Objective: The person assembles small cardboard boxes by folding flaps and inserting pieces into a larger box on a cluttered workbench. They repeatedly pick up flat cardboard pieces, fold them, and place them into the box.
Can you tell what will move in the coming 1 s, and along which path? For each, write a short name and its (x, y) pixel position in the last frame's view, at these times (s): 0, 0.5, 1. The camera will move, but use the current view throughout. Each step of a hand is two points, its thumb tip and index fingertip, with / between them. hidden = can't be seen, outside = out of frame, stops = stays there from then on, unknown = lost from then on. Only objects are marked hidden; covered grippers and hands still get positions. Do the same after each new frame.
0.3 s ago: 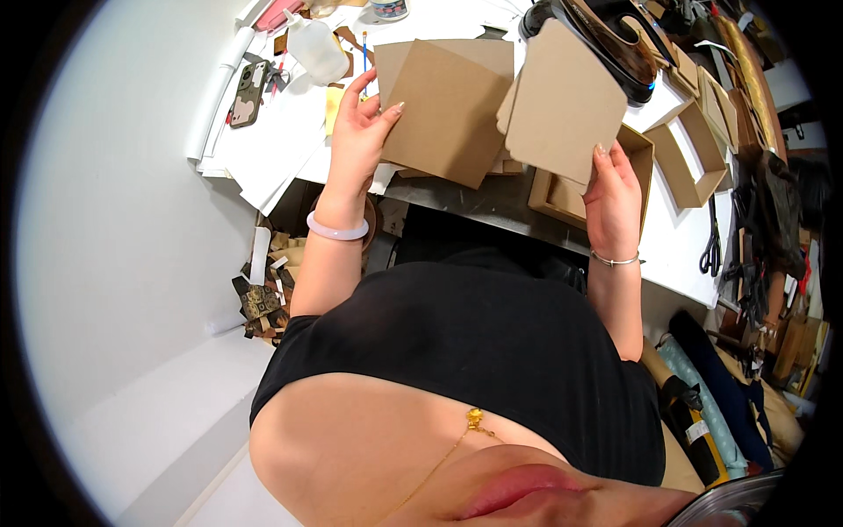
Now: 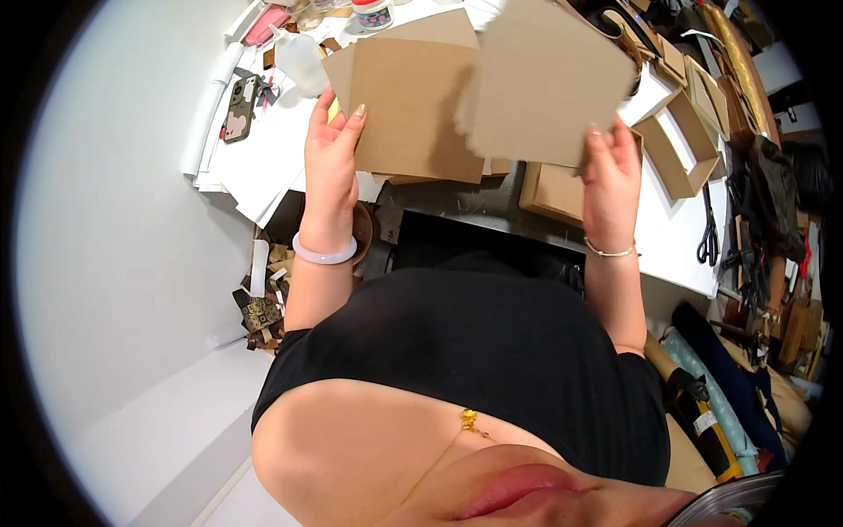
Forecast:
stack of small gray-beige cardboard sheets: (547, 86) (471, 110) (542, 124)
brown cardboard sheet: (418, 109) (387, 109) (462, 121)
large gray-beige cardboard sheet: (408, 40) (381, 42) (360, 115)
left hand: (364, 110)/(344, 87) (347, 108)/(362, 93) (272, 116)/(283, 103)
right hand: (595, 128)/(593, 110) (518, 132)/(528, 116) (589, 151)/(591, 125)

